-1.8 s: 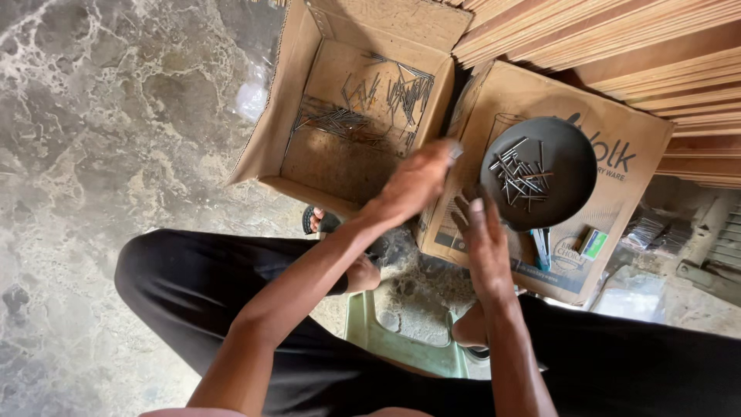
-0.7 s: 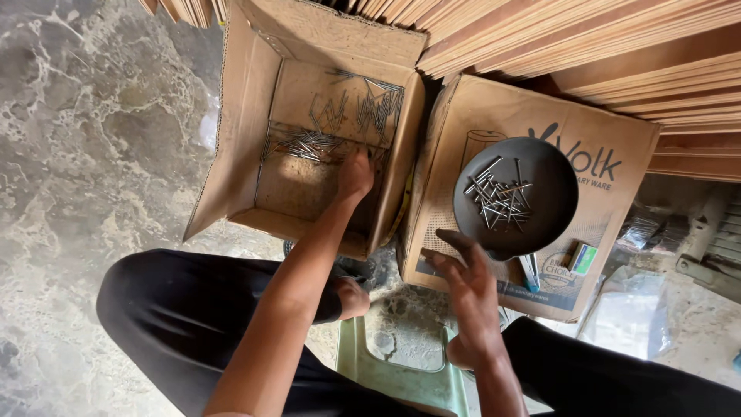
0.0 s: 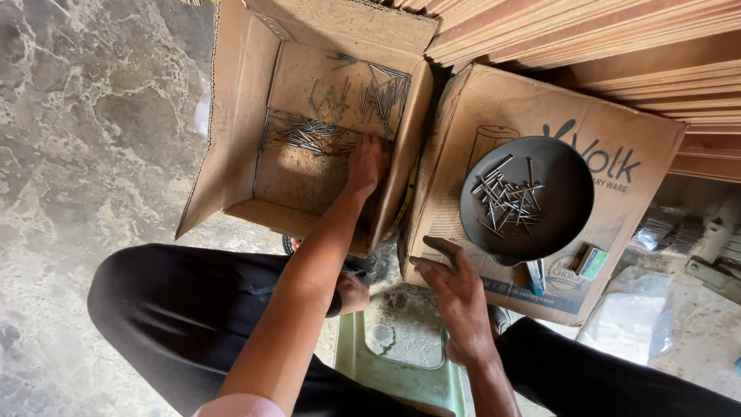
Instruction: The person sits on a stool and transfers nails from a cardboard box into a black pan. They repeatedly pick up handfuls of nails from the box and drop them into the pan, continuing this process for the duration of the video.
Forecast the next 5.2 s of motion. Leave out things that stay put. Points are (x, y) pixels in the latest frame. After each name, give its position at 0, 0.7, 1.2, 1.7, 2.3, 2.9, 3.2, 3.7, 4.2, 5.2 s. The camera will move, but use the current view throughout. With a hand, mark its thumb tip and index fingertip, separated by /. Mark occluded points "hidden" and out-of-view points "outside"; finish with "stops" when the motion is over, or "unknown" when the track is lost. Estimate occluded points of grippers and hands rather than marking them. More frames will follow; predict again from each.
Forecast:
small bunch of steel nails: hidden (374, 148) (520, 273) (508, 265) hidden hidden hidden hidden hidden hidden
small bunch of steel nails: hidden hidden hidden hidden hidden hidden (415, 140) (505, 270) hidden hidden
left hand: (384, 155)/(375, 132) (376, 152)/(371, 139) (503, 304)/(514, 301) (381, 182)/(378, 178) (377, 156)/(373, 153) (378, 168)/(378, 177) (421, 156)/(417, 150) (478, 268)/(472, 249) (357, 157)/(350, 140) (366, 153)/(367, 145)
right hand: (420, 267)/(426, 240) (417, 285)/(424, 255) (543, 284)/(525, 272) (534, 283)/(518, 267) (429, 275)/(419, 265) (425, 273)/(414, 263) (437, 274)/(445, 234) (537, 262)/(514, 247) (491, 264)/(527, 243) (447, 267)/(466, 241)

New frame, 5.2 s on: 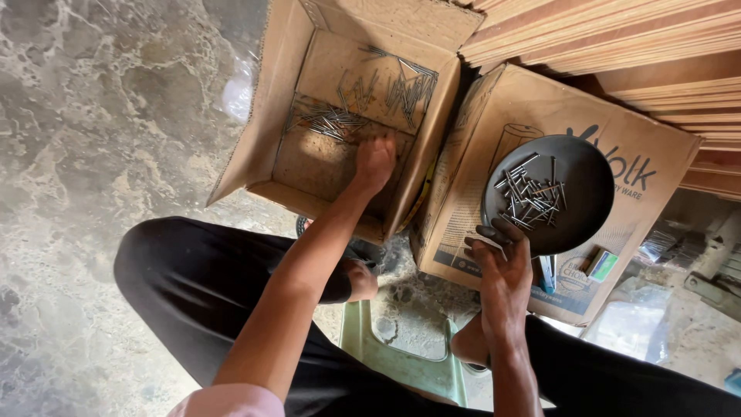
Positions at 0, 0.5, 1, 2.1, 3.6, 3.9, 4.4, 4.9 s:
small bunch of steel nails: hidden (519, 231) (538, 235) hidden hidden hidden hidden hidden
left hand: (393, 144)/(393, 137) (509, 259)/(519, 252) (414, 164)/(410, 144) (384, 150)/(388, 133) (374, 151)/(371, 143) (369, 162)/(370, 149) (375, 158)/(379, 146) (384, 158)/(386, 150)
right hand: (479, 248)/(500, 226) (540, 245)/(514, 218) (546, 249)/(568, 237) (435, 252)/(446, 222) (530, 223)/(570, 210) (474, 223)/(498, 198) (436, 225)/(447, 202) (434, 227)/(443, 204)

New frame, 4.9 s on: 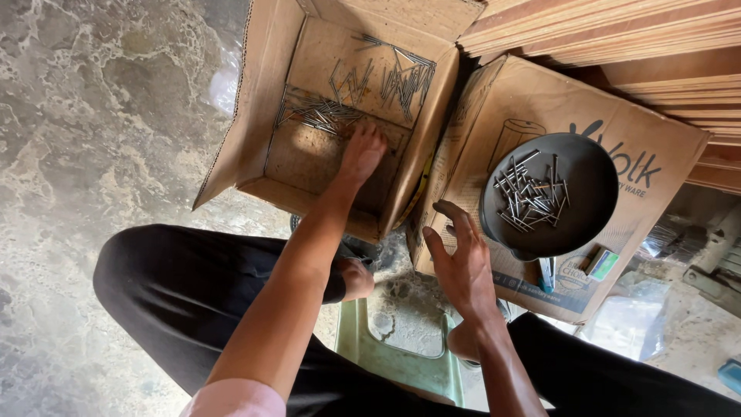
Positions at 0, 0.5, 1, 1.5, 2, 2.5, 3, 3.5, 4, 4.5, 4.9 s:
small bunch of steel nails: hidden hidden hidden hidden (382, 123) (490, 221) hidden hidden hidden hidden hidden
left hand: (378, 150)/(380, 142) (384, 139)/(384, 130) (395, 154)/(392, 136) (398, 149)/(394, 143) (395, 138)/(389, 120) (482, 236)/(489, 224) (397, 152)/(396, 146) (396, 169)/(393, 160) (399, 166)/(398, 168) (393, 159)/(392, 152) (398, 179)/(398, 175)
right hand: (427, 230)/(437, 205) (430, 230)/(440, 207) (426, 232)/(436, 209) (423, 234)/(431, 211) (423, 244)/(432, 218) (511, 227)/(490, 207) (552, 238)/(596, 234) (456, 249)/(480, 226) (455, 239)/(472, 217) (456, 242)/(473, 221) (449, 245)/(464, 223)

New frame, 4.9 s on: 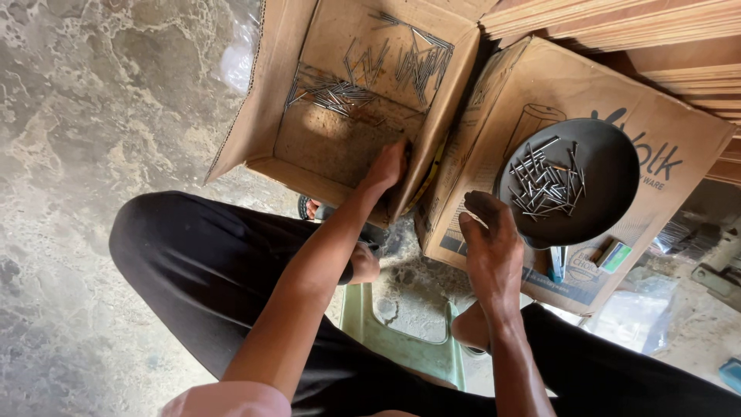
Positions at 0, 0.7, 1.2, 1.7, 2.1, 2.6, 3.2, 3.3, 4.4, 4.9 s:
small bunch of steel nails: hidden (405, 136) (532, 228) (558, 232) hidden hidden hidden hidden hidden hidden
small bunch of steel nails: hidden hidden hidden hidden hidden hidden (376, 97) (430, 101) hidden hidden
left hand: (409, 158)/(409, 155) (404, 146)/(401, 144) (507, 260)/(525, 233) (402, 148)/(393, 133) (346, 125)/(338, 98) (337, 113)/(339, 104) (365, 123)/(369, 103) (419, 138)/(414, 116) (338, 133)/(336, 106) (342, 117)/(344, 106)
right hand: (464, 218)/(479, 197) (458, 218)/(470, 196) (548, 234)/(486, 207) (605, 232)/(594, 221) (478, 217)/(488, 193) (443, 207)/(445, 188) (444, 222)/(446, 202) (465, 215)/(463, 195) (506, 219)/(520, 193) (414, 231)/(413, 210)

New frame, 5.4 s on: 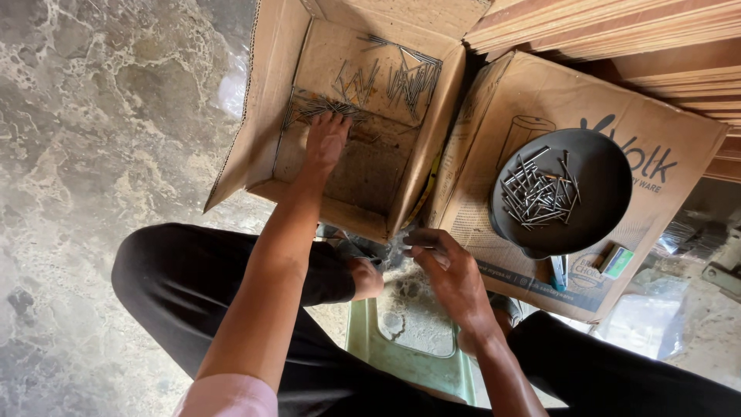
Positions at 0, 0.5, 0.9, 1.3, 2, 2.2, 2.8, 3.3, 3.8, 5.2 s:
small bunch of steel nails: hidden (376, 108) (531, 238) (551, 240) hidden hidden hidden hidden hidden hidden
small bunch of steel nails: hidden hidden hidden hidden hidden hidden hidden (350, 131) (505, 233) hidden
left hand: (343, 135)/(347, 122) (379, 126)/(384, 119) (518, 259)/(524, 254) (417, 152)/(417, 142) (336, 146)/(336, 123) (332, 140)/(339, 124) (338, 131)/(345, 124) (331, 145)/(358, 134) (491, 248)/(509, 233) (319, 133)/(319, 119)
right hand: (414, 250)/(410, 233) (431, 241)/(426, 222) (553, 236)/(529, 228) (573, 250)/(583, 233) (471, 231)/(477, 215) (471, 226)/(477, 212) (464, 226)/(464, 214) (456, 236)/(455, 220) (527, 243)/(493, 231) (459, 232)/(488, 201)

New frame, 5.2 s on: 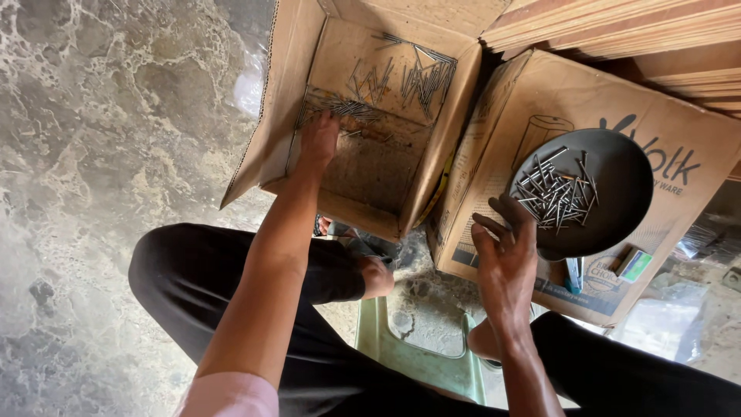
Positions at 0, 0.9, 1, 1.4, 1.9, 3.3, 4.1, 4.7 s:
small bunch of steel nails: hidden hidden hidden (466, 152) (572, 229) hidden hidden hidden
left hand: (332, 131)/(333, 117) (327, 141)/(330, 126) (333, 132)/(332, 116) (470, 167)/(478, 158) (476, 160)/(476, 147) (413, 179)/(407, 190) (402, 183)/(394, 178) (500, 297)/(513, 272)
right hand: (477, 229)/(507, 199) (467, 229)/(489, 202) (465, 230)/(485, 203) (514, 213)/(519, 193) (606, 231)/(596, 217) (528, 233)/(537, 217) (454, 255)/(451, 236) (522, 270)/(496, 254)

